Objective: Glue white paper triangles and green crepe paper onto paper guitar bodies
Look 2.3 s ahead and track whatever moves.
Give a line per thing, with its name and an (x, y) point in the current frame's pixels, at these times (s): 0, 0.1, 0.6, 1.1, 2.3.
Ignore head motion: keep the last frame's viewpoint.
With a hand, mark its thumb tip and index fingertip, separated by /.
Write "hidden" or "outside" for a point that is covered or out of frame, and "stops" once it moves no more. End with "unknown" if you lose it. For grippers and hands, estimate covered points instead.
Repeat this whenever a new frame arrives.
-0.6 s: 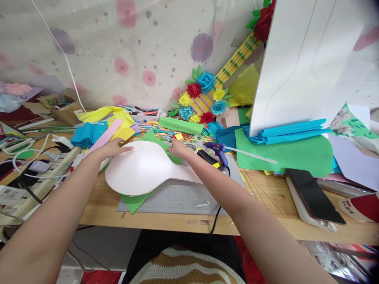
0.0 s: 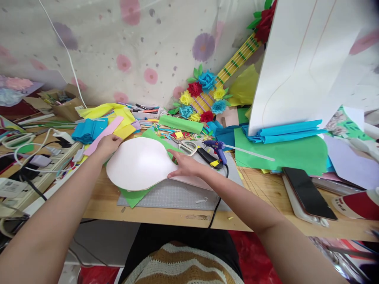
white paper guitar body: (142, 163) (142, 163) (147, 163) (162, 138) (159, 143)
green crepe paper sheet: (135, 196) (135, 196) (135, 196) (135, 196) (137, 174)
left hand: (123, 140)/(121, 142) (121, 139)/(119, 142) (140, 136)/(139, 138) unknown
right hand: (168, 179)/(167, 151) (168, 182)/(167, 151) (169, 180)/(169, 150) (175, 159)/(183, 140) (173, 162)/(176, 144)

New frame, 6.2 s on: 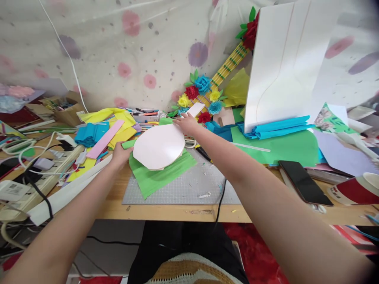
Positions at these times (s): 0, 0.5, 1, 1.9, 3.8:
green crepe paper sheet: (159, 175) (156, 179) (155, 180) (174, 175) (178, 155)
left hand: (136, 148)/(129, 142) (139, 150)/(136, 148) (138, 150)/(136, 145) unknown
right hand: (180, 128)/(173, 125) (188, 151)/(187, 143) (187, 150)/(189, 151) (189, 129)/(185, 124) (211, 150)/(216, 149)

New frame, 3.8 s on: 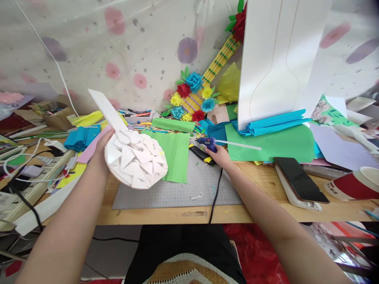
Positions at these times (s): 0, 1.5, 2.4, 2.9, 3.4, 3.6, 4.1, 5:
white paper guitar body: hidden (152, 161) (168, 151) stops
green crepe paper sheet: (172, 155) (187, 132) (200, 131) (199, 126) (176, 138) (160, 151) (157, 161) (158, 165)
blue hot glue gun: (208, 144) (212, 93) (224, 86) (225, 78) (219, 106) (196, 115) (179, 120) (196, 134)
right hand: (205, 149)/(210, 149) (203, 105)/(206, 102) (217, 94)/(217, 94) (217, 87)/(213, 87) (214, 111)/(215, 109) (187, 121)/(189, 119) (172, 128)/(176, 124) (190, 142)/(192, 139)

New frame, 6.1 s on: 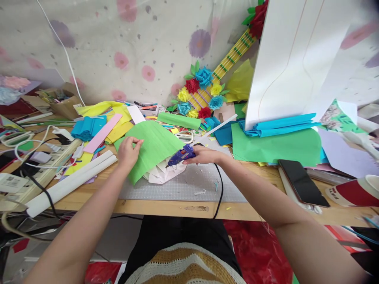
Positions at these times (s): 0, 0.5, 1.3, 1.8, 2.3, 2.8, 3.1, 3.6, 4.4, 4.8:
green crepe paper sheet: (150, 147) (147, 148) (155, 139) (155, 138) (155, 138) (154, 133) (155, 121) stops
blue hot glue gun: (184, 155) (194, 145) (213, 131) (208, 135) (210, 133) (202, 138) (190, 138) (172, 136) (185, 120) (197, 124)
left hand: (142, 140)/(139, 144) (145, 153)/(139, 144) (177, 154)/(177, 143) (206, 140)/(203, 136) (214, 137)/(215, 130) (163, 144)/(167, 134) (153, 119)/(153, 113) (146, 113)/(141, 103) (149, 116)/(145, 104) (156, 118)/(152, 106)
right hand: (184, 165)/(179, 160) (192, 153)/(189, 152) (206, 134)/(205, 135) (195, 137)/(195, 140) (200, 135)/(199, 138) (198, 144)/(201, 148) (186, 144)/(190, 146) (169, 143)/(176, 143) (181, 127)/(186, 127) (192, 129)/(197, 131)

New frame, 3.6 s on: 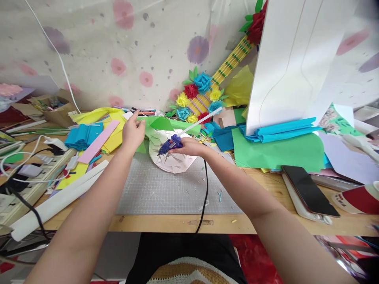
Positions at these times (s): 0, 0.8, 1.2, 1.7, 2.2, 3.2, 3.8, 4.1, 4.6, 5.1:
blue hot glue gun: (172, 144) (185, 127) (198, 130) (204, 140) (191, 147) (195, 150) (198, 144) (194, 134) (202, 130) (222, 138)
left hand: (145, 121)/(140, 110) (148, 124)/(143, 111) (155, 126)/(151, 113) (155, 125)/(150, 114) (154, 127)/(150, 115) (153, 135)/(151, 122) (144, 123)/(138, 110) (144, 123)/(139, 111) (147, 127)/(141, 114) (142, 127)/(136, 114)
right hand: (169, 152)/(176, 151) (182, 134)/(186, 134) (193, 136)/(198, 137) (200, 146)/(203, 147) (190, 155)/(191, 153) (193, 158)/(194, 155) (195, 152)/(197, 151) (190, 142)/(193, 141) (196, 135)/(197, 138) (214, 142)/(216, 143)

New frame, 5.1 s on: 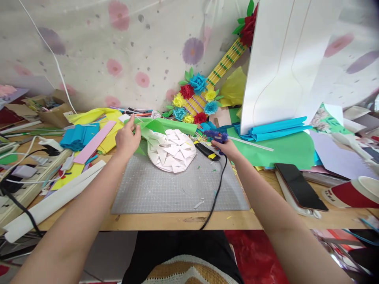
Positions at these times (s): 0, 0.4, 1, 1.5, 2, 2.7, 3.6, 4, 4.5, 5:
green crepe paper sheet: (151, 128) (152, 128) (151, 126) (151, 132) (165, 146) (168, 147) (164, 150) stops
blue hot glue gun: (217, 137) (217, 142) (220, 145) stops
left hand: (138, 127)/(132, 114) (139, 128)/(132, 116) (136, 126)/(132, 114) (157, 147)/(162, 132) (178, 170)/(189, 156) (183, 176)/(196, 165) (186, 156)/(184, 145) (188, 158)/(184, 145) (187, 159)/(184, 147) (185, 154)/(182, 142)
right hand: (209, 141)/(212, 143) (212, 146)/(215, 148) (197, 149)/(200, 153) (172, 123)/(173, 122) (193, 142)/(194, 131) (196, 148)/(196, 135) (188, 150)/(186, 138) (188, 151)/(187, 141) (181, 147)/(180, 139) (184, 150)/(183, 140)

